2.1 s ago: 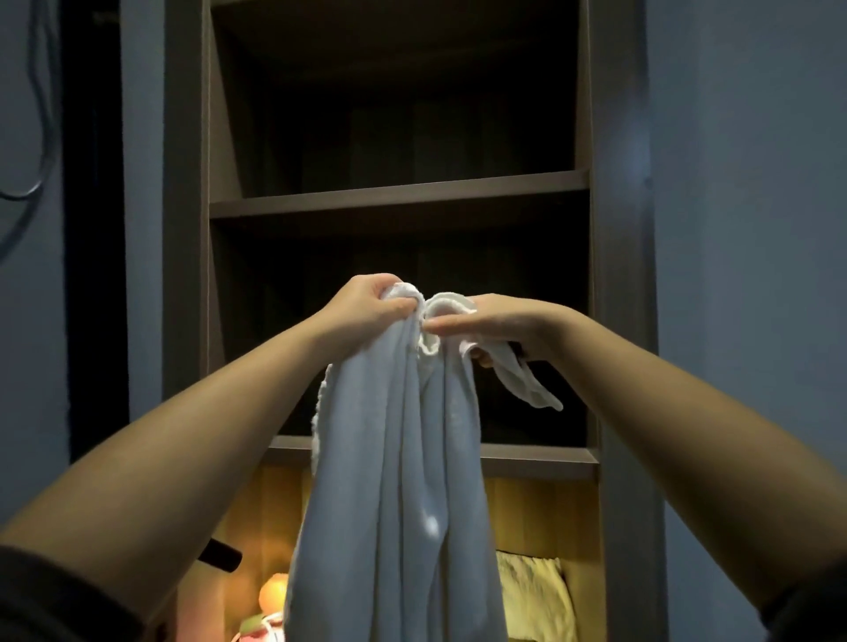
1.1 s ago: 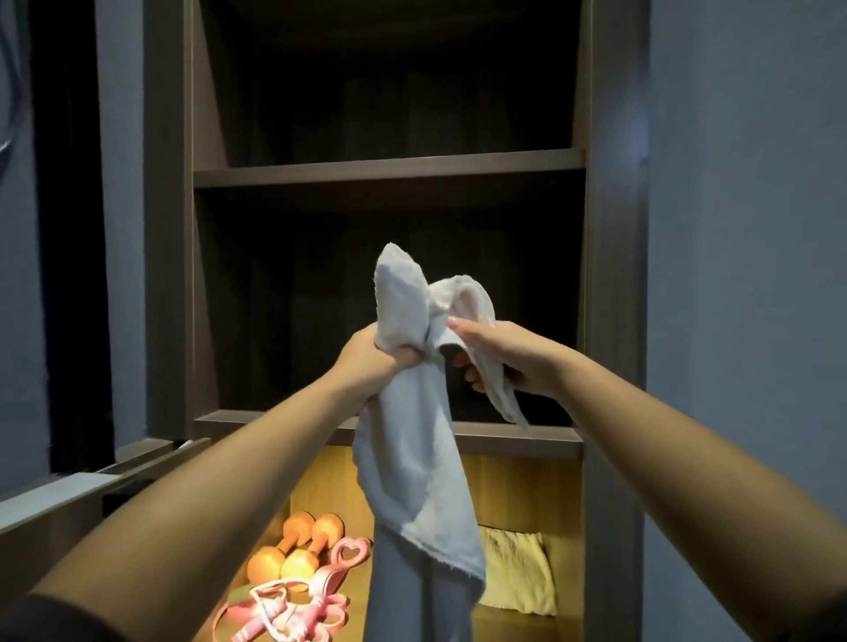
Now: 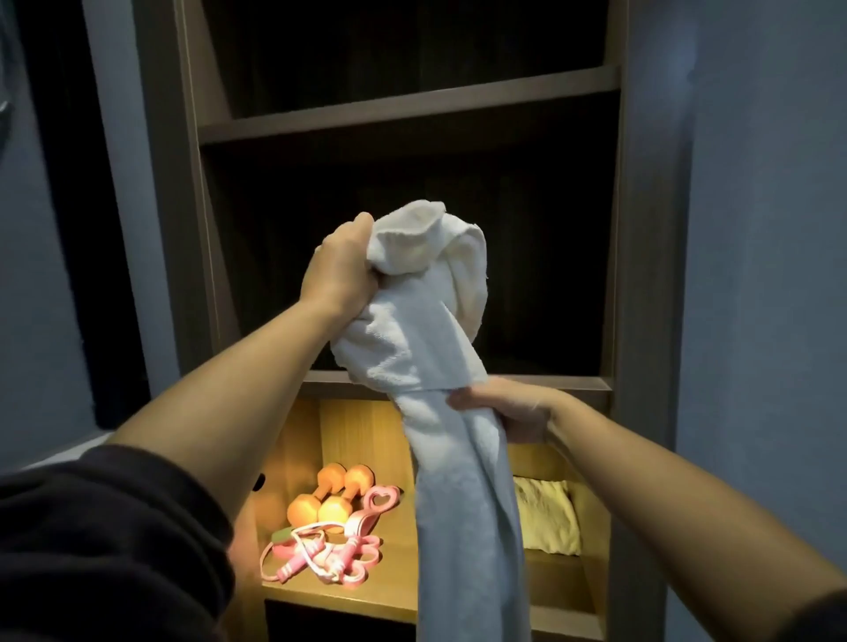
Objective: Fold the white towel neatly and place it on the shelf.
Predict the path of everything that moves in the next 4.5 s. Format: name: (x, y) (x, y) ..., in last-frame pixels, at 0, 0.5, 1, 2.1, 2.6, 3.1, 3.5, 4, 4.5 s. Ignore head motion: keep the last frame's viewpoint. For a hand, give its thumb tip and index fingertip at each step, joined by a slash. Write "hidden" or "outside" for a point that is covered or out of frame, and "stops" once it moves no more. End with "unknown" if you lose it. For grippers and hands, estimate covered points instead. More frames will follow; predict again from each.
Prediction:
white towel: (443, 397) (491, 488) (455, 395) (414, 280) (417, 455) outside outside outside outside
left hand: (365, 260)/(367, 250) (460, 429)/(460, 345) (430, 239)/(429, 183) outside (337, 171)/(327, 80) (365, 626)/(390, 581) outside outside/(431, 636) (333, 562)/(333, 561)
right hand: (445, 406)/(428, 405) (451, 389)/(451, 405) (443, 430)/(441, 433) outside/(404, 0) (454, 234)/(426, 242) outside outside outside (590, 546)/(574, 550)

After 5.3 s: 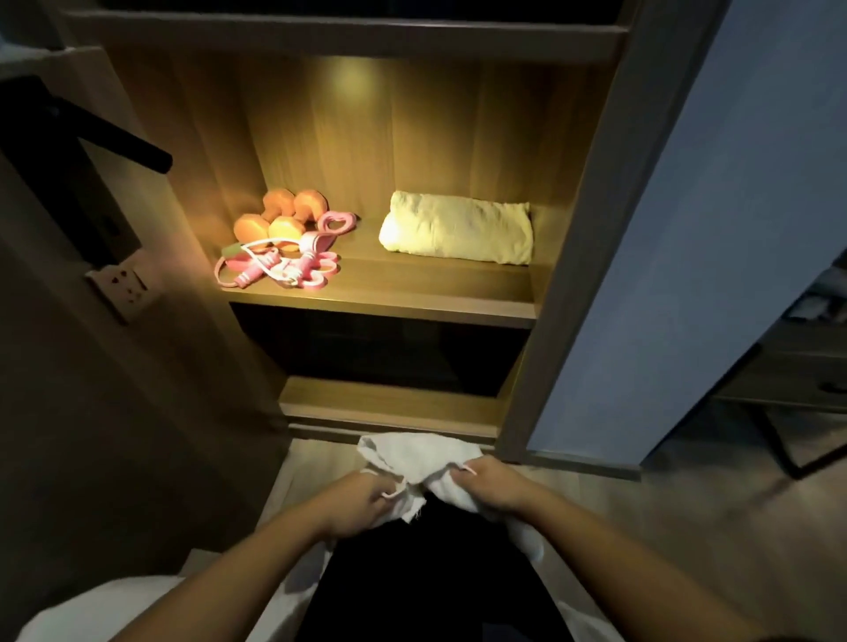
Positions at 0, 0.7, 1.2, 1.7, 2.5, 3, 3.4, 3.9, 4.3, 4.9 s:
white towel: (423, 470) (427, 465) (422, 445) (393, 440) (392, 395) (410, 517) (408, 529) (399, 528) (389, 514) (405, 541)
left hand: (392, 498)/(379, 509) (419, 508)/(398, 478) (376, 462)/(372, 460) (355, 443)/(358, 434) (317, 251)/(328, 249) (371, 461)/(374, 468) (387, 451)/(398, 453) (320, 493)/(320, 501) (303, 421)/(302, 436) (353, 492)/(344, 504)
right hand: (453, 471)/(464, 491) (453, 463)/(455, 464) (495, 436)/(469, 410) (444, 439)/(446, 447) (452, 210)/(430, 245) (433, 466)/(447, 472) (379, 463)/(395, 447) (408, 480)/(395, 467) (394, 473)/(396, 474) (398, 483)/(399, 485)

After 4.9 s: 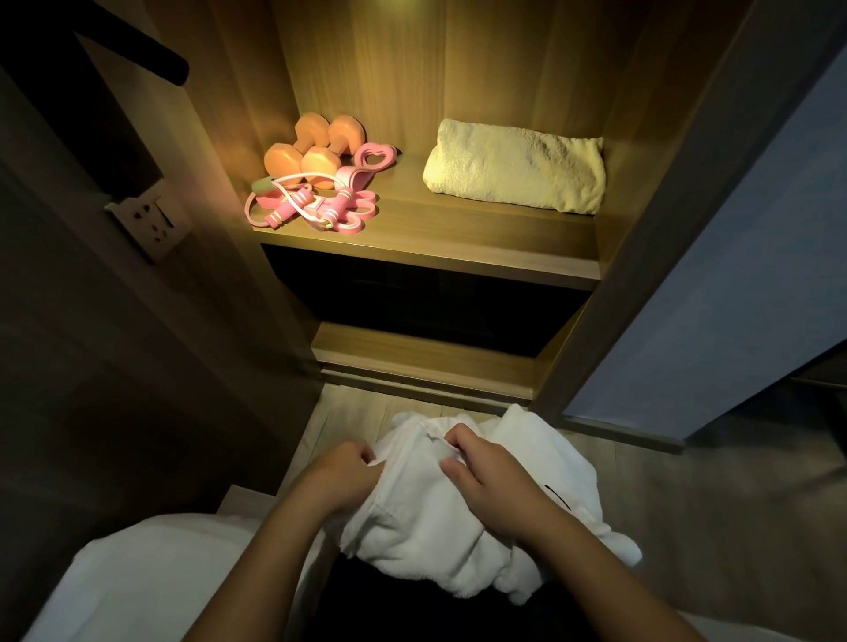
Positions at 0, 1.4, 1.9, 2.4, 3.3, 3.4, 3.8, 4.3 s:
white towel: (443, 516) (444, 520) (440, 507) (438, 502) (473, 509) (472, 508) (481, 508) (468, 509)
left hand: (389, 459)/(379, 469) (397, 423)/(407, 445) (368, 403)/(377, 423) (383, 406)/(370, 421) (468, 477)/(458, 469) (457, 480)/(448, 469) (467, 504)/(458, 494) (417, 448)/(412, 419)
right hand: (439, 457)/(440, 459) (425, 456)/(416, 468) (423, 470)/(430, 459) (447, 512)/(440, 468) (510, 481)/(511, 460) (532, 483)/(552, 485) (548, 429)/(545, 441) (512, 493)/(505, 505)

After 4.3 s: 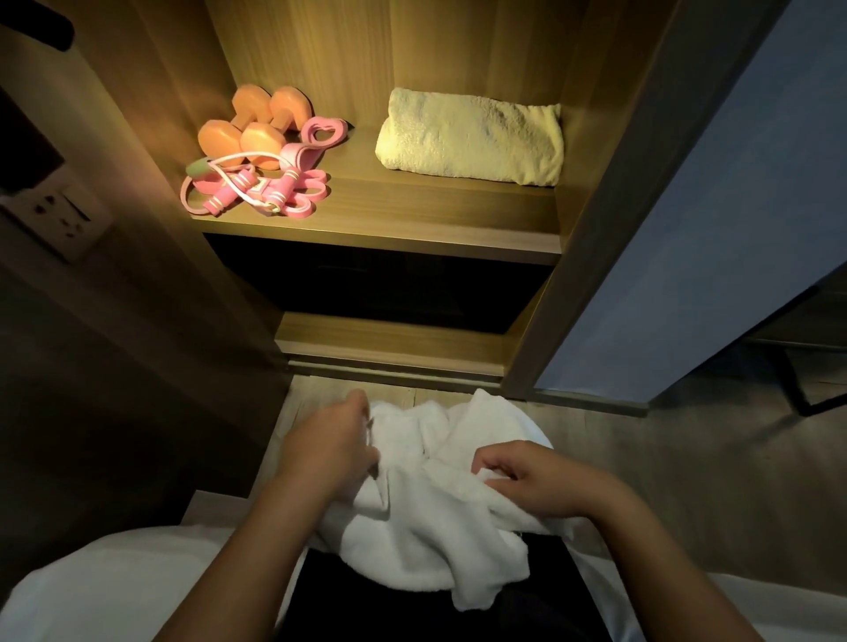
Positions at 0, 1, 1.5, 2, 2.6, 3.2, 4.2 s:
white towel: (434, 500) (442, 521) (446, 504) (435, 503) (409, 450) (398, 458) (449, 492)
left hand: (380, 442)/(374, 412) (416, 509)/(455, 466) (415, 470)/(405, 477) (381, 422)/(373, 446) (363, 436)/(367, 466) (371, 434)/(365, 470) (450, 423)/(429, 439)
right hand: (478, 481)/(471, 494) (458, 500)/(453, 505) (530, 477)/(520, 477) (496, 402)/(489, 409) (527, 411)/(493, 415) (476, 454)/(453, 446) (461, 434)/(458, 425)

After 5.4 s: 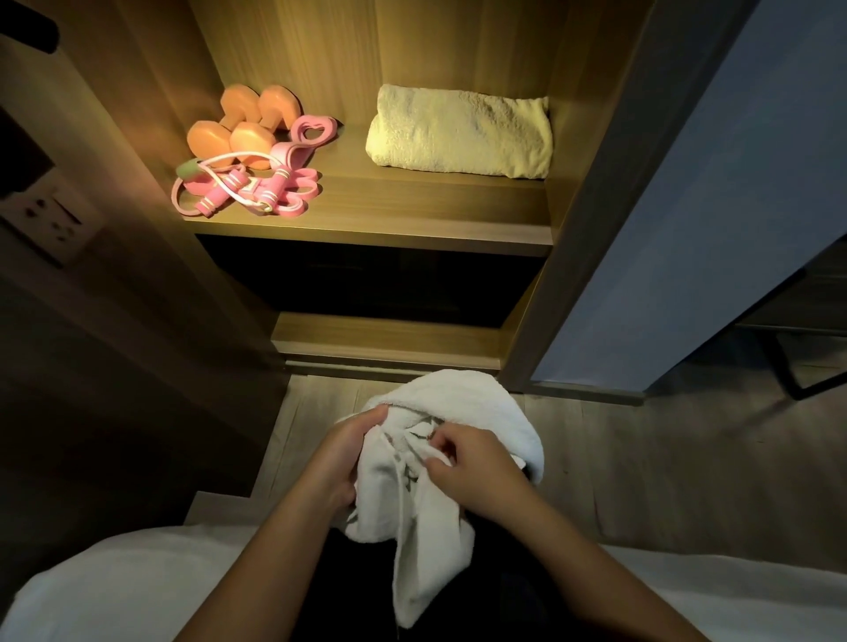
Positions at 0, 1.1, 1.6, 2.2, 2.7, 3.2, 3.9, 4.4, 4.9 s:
white towel: (426, 483) (438, 486) (438, 488) (444, 496) (433, 498) (451, 467) (449, 464) (443, 457) (434, 402)
left hand: (390, 411)/(404, 425) (382, 422)/(368, 451) (385, 428)/(374, 456) (413, 484)/(398, 499) (411, 475)/(400, 500) (431, 377)/(441, 362) (395, 370)/(395, 380) (394, 370)/(398, 373) (369, 266)/(376, 256)
right hand: (423, 459)/(430, 461) (490, 444)/(492, 458) (478, 416)/(555, 369) (453, 397)/(445, 398) (398, 398)/(395, 405) (446, 364)/(444, 371) (449, 379)/(446, 385) (461, 373)/(456, 381) (428, 297)/(412, 307)

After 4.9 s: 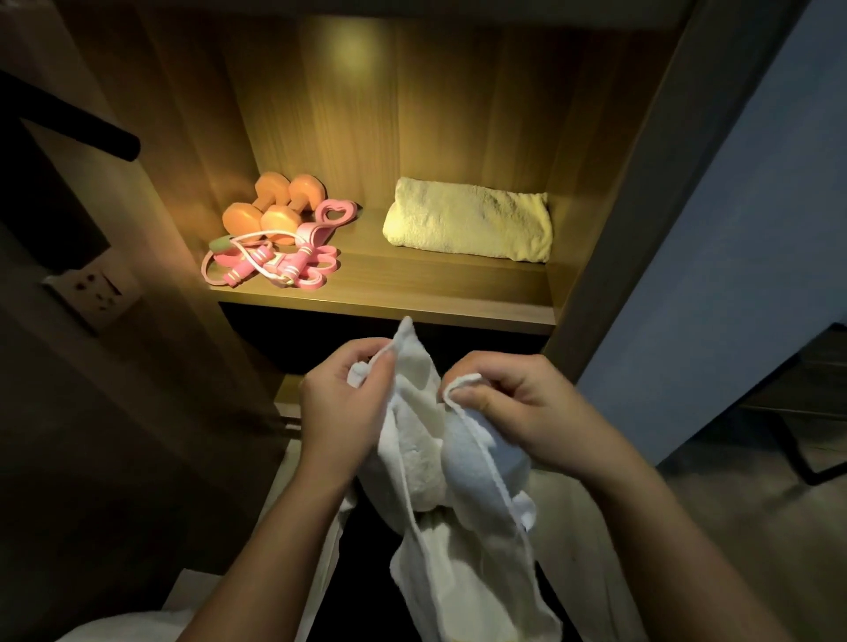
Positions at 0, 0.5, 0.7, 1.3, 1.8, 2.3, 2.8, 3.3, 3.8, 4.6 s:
white towel: (450, 490) (455, 492) (456, 498) (403, 398) (421, 391) (429, 431) (390, 403) (418, 367) (414, 361) (448, 474)
left hand: (390, 351)/(399, 344) (420, 372)/(432, 360) (417, 375)/(427, 364) (123, 238)/(149, 259) (127, 220)/(100, 258) (203, 323)/(186, 302) (87, 262)/(98, 256) (60, 188)/(74, 201) outside outside/(486, 101)
right hand: (447, 387)/(432, 396) (442, 356)/(421, 332) (438, 359)/(426, 361) (701, 235)/(675, 247) (819, 219)/(788, 242) (733, 262)/(740, 277) (727, 278)/(719, 273) (797, 215)/(775, 227) outside (429, 143)/(412, 142)

